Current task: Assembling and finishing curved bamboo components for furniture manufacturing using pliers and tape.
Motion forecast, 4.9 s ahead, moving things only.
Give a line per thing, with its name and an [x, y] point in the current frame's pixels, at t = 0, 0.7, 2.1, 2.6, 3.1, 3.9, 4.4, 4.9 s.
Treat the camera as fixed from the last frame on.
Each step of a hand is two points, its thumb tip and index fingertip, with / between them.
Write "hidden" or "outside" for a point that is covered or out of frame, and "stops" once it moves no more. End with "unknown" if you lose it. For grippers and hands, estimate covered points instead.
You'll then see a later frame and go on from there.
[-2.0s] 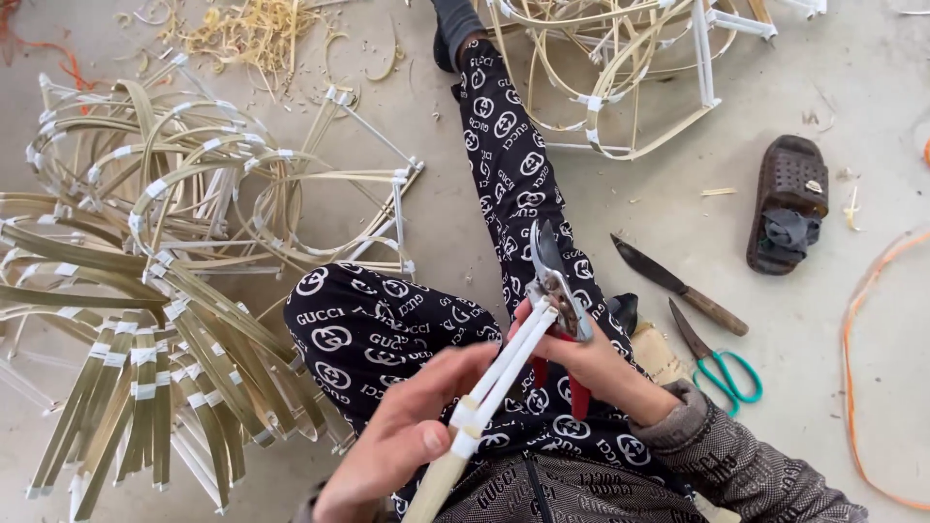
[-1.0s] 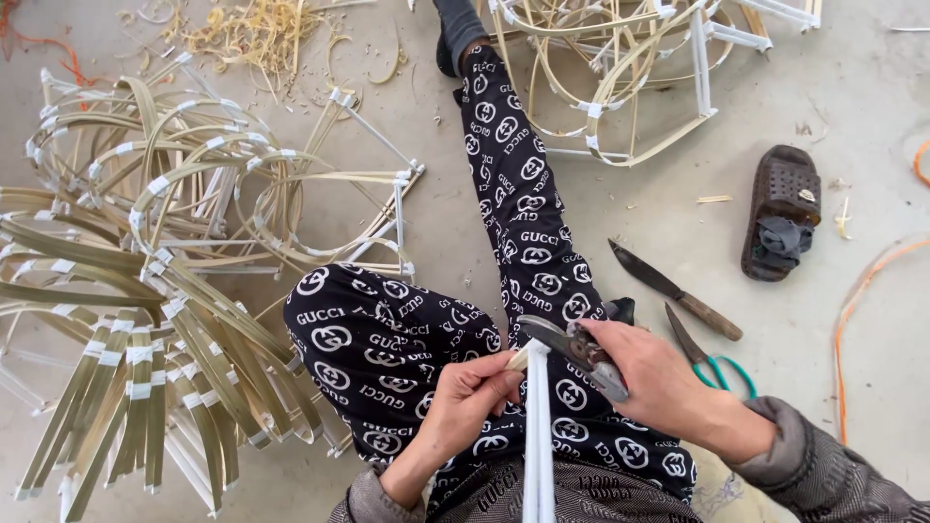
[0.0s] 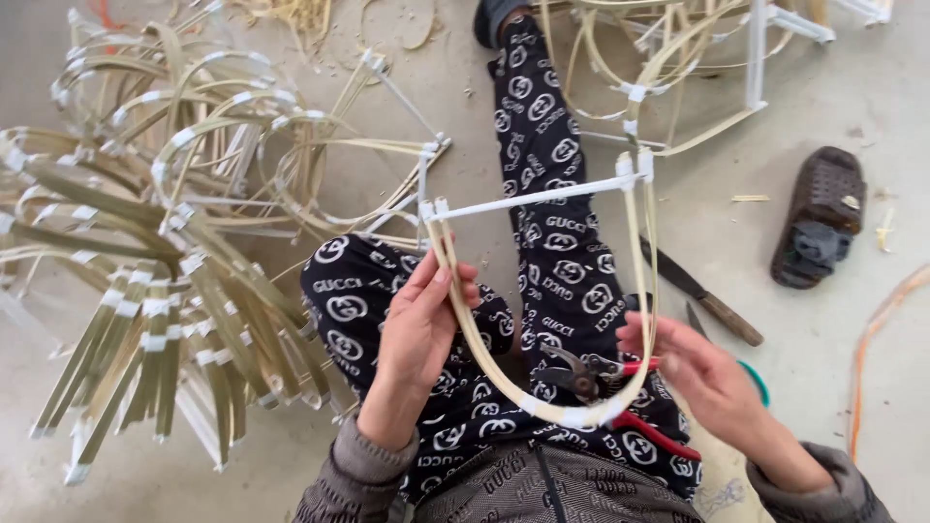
U-shaped bamboo frame with white crossbar: [545, 298] [604, 309] [546, 340] [594, 256] [573, 141] outside hidden hidden
U-shaped bamboo frame with white crossbar: [356, 192] [356, 192] [356, 192] [356, 192] [356, 192] [401, 203] hidden [234, 400]
left hand: [443, 272]/[455, 239] [571, 401]/[556, 302] [536, 271]/[546, 262] unknown
right hand: [649, 366]/[630, 321] [634, 325]/[606, 300] [588, 328]/[588, 333] [658, 315]/[650, 316] [706, 128]/[686, 141] [623, 253]/[605, 239] [575, 312]/[559, 278] [606, 417]/[604, 325]

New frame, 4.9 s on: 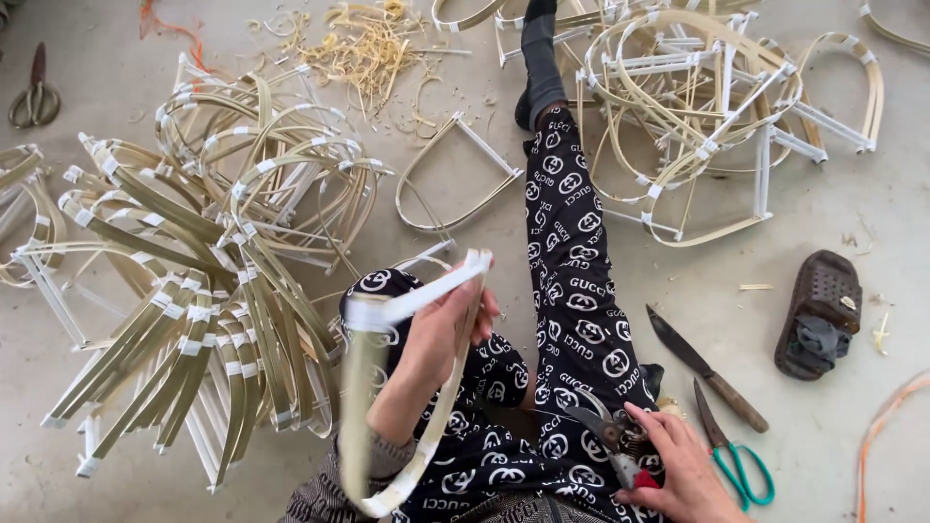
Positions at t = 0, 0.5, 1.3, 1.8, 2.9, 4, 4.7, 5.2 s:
red-handled pruning shears: [619, 447] [724, 399] [592, 430] [580, 408] [634, 380] [593, 419] [582, 382] [612, 447]
U-shaped bamboo frame with white crossbar: [411, 378] [565, 433] [578, 446] [580, 445] [537, 418] [572, 434] [582, 430] [509, 359]
left hand: [470, 284]/[491, 267] [547, 379]/[568, 367] [552, 400]/[573, 383] [546, 389]/[566, 383] [549, 365]/[568, 352] [552, 390]/[570, 381] [543, 368]/[560, 360] [451, 294]/[459, 272]
right hand: [622, 496]/[627, 400] [704, 388]/[724, 349] [622, 447]/[604, 370] [598, 409]/[594, 380] [612, 390]/[613, 359] [615, 442]/[603, 370] [596, 391]/[591, 368] [613, 494]/[616, 399]

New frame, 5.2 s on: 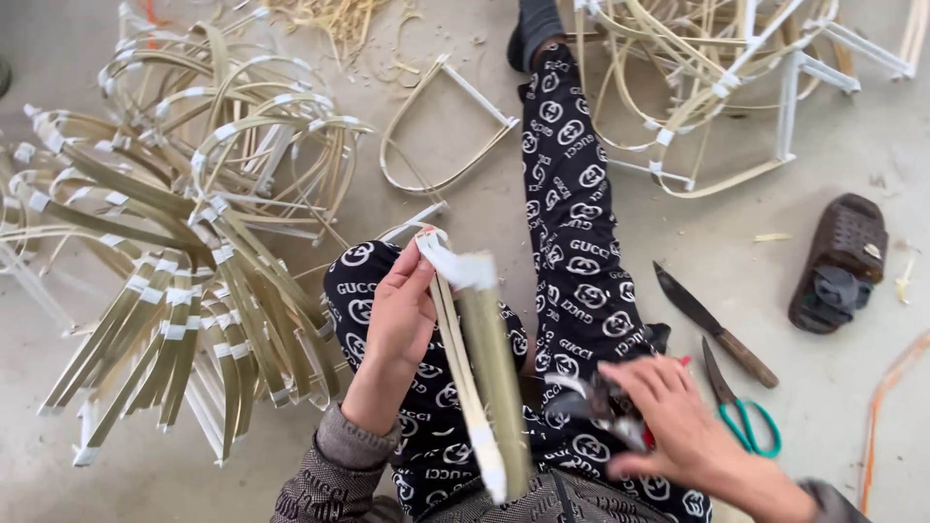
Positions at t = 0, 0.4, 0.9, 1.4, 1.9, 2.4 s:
red-handled pruning shears: [607, 408] [650, 422] stops
U-shaped bamboo frame with white crossbar: [472, 356] [535, 355] [578, 297] [603, 282] [560, 261] [623, 297]
dark gray cloth: [837, 292] [837, 292] [837, 292] [860, 268] [809, 258] [580, 287]
left hand: [431, 262]/[440, 237] [456, 254]/[466, 221] [454, 256]/[508, 250] [556, 341]/[573, 322] [543, 327]/[561, 314] [536, 324]/[561, 316]
right hand: [608, 456]/[611, 362] [643, 448]/[616, 370] [707, 362]/[707, 322] [835, 267]/[875, 239] [802, 267]/[825, 250] [585, 294]/[595, 273]

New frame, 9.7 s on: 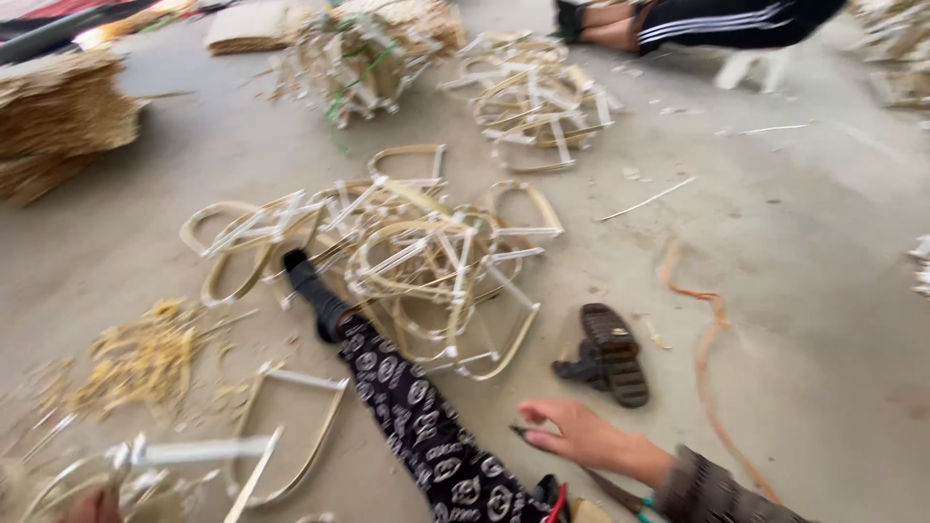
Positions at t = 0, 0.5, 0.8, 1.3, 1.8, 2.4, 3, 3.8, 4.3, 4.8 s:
red-handled pruning shears: [557, 504] outside outside [460, 469] outside [410, 503] outside outside outside outside
right hand: [533, 440]/[524, 409] outside outside/[540, 514] [485, 500]/[472, 460] outside/[428, 509] outside/[412, 509] outside outside/[415, 497] outside/[455, 516] outside/[455, 520]

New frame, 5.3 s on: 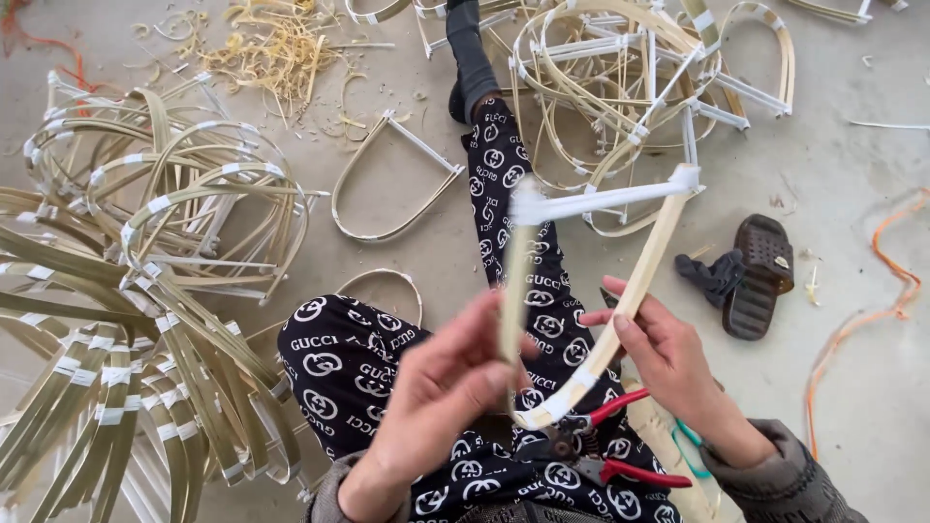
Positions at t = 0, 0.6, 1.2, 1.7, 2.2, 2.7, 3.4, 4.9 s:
red-handled pruning shears: [586, 446] [586, 446] [586, 446] [586, 446] [586, 446] [586, 446] [586, 446] [610, 398]
U-shaped bamboo frame with white crossbar: [589, 291] [568, 223] [576, 60] stops
U-shaped bamboo frame with white crossbar: [392, 179] [392, 179] [399, 199] [469, 234] [511, 344] [542, 344] [489, 356] [500, 422]
left hand: [478, 356]/[471, 280] [398, 247]/[399, 225] [408, 245]/[411, 239] [466, 333]/[477, 317] [460, 378]/[503, 348] [502, 402]/[545, 395] [409, 291]/[402, 263] [490, 347]/[505, 331]
right hand: [619, 319]/[607, 281] [617, 267]/[598, 244] [578, 346]/[566, 319] [589, 302]/[579, 270] [545, 319]/[533, 306] [550, 330]/[536, 320] [577, 429]/[569, 369] [601, 418]/[596, 357]

